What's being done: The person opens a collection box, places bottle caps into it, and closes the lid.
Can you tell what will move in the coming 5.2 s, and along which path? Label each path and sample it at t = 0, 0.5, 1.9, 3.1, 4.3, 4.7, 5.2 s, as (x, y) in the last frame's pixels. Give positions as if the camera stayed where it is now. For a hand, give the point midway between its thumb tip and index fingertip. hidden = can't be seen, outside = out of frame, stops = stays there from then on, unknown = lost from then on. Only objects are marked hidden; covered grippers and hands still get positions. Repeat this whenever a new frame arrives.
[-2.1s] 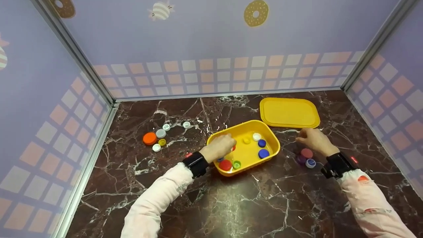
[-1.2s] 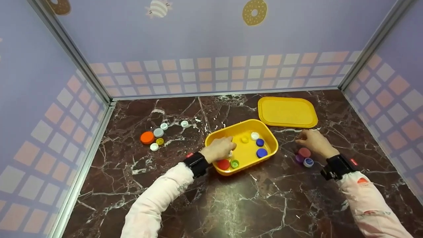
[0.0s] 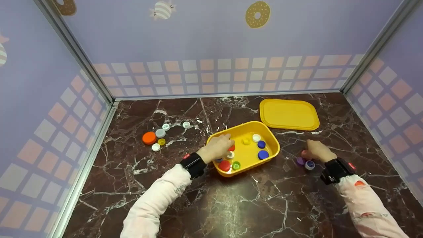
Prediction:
pink bottle cap: (305, 154) (304, 153) (276, 133) (257, 141) (253, 150) stops
left hand: (228, 148) (227, 146) (189, 142) (162, 142) stops
right hand: (303, 149) (303, 149) (273, 131) (253, 140) (250, 140) (252, 138) (256, 138)

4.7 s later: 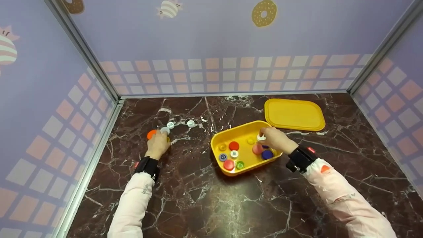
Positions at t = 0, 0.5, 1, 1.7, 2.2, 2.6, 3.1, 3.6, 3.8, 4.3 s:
left hand: (165, 137) (164, 138) (161, 139) (167, 134) (180, 129) (193, 127) (214, 131) (227, 136) (232, 139) (242, 146)
right hand: (257, 138) (260, 138) (261, 137) (273, 131) (284, 131) (292, 134) (300, 137) (302, 142) (302, 143) (303, 148)

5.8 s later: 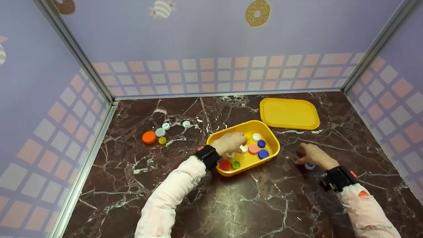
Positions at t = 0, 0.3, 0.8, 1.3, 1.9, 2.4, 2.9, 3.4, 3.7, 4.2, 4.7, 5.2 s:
purple bottle cap: (300, 159) (300, 159) (299, 156) (299, 143) (282, 134) (262, 131) (247, 134) (241, 133) (240, 134) (237, 141) stops
left hand: (240, 147) (238, 146) (235, 145) (233, 145) (229, 145) (228, 147) (222, 143) (206, 138) (201, 139) (197, 140) (193, 139) (173, 131)
right hand: (294, 154) (293, 155) (294, 155) (293, 146) (275, 135) (256, 132) (243, 134) (237, 134) (235, 135) (233, 135) (236, 134) (242, 135)

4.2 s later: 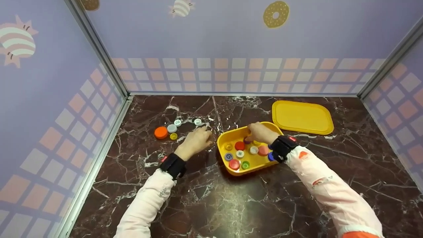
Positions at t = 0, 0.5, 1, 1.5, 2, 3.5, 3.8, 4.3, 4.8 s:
large orange bottle cap: (161, 132) (161, 132) (161, 132) hidden hidden (164, 129) (173, 123) (194, 116) (219, 121)
left hand: (208, 138) (204, 136) (184, 128) (167, 125) (166, 125) (165, 125) (174, 119) (195, 112) (222, 118)
right hand: (244, 135) (247, 134) (253, 136) (257, 134) (260, 133) (278, 123) (284, 123) (293, 128) (301, 133)

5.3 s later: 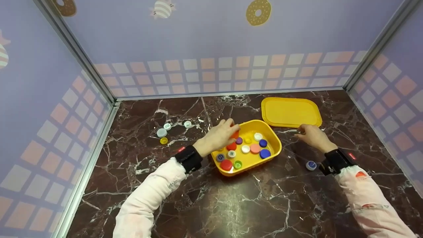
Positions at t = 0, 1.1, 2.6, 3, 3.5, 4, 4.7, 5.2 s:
large orange bottle cap: (233, 134) (249, 157) stops
blue and white bottle cap: (311, 165) (311, 165) (311, 165) (311, 165) (312, 167) (312, 165) (299, 143) (287, 131)
left hand: (235, 133) (249, 155) (244, 146) (239, 145) (236, 145) (235, 144) (223, 136) (213, 131)
right hand: (294, 132) (296, 139) (302, 153) (306, 157) (306, 162) (310, 159) (301, 142) (285, 129)

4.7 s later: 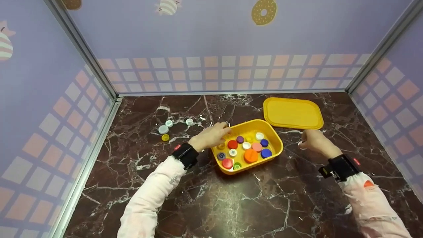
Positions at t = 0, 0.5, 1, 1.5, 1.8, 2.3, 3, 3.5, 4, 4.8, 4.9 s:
blue and white bottle cap: (301, 143) (289, 131) (266, 130) (251, 134) (244, 138) (240, 145) (241, 152) stops
left hand: (225, 135) (215, 130) (206, 130) (196, 135) (192, 136) (190, 138) (189, 138) (189, 137) (190, 137) (177, 131) (173, 130)
right hand: (302, 142) (287, 129) (262, 129) (246, 134) (241, 138) (237, 144) (244, 139) (249, 136) (259, 125) (269, 130) (270, 130)

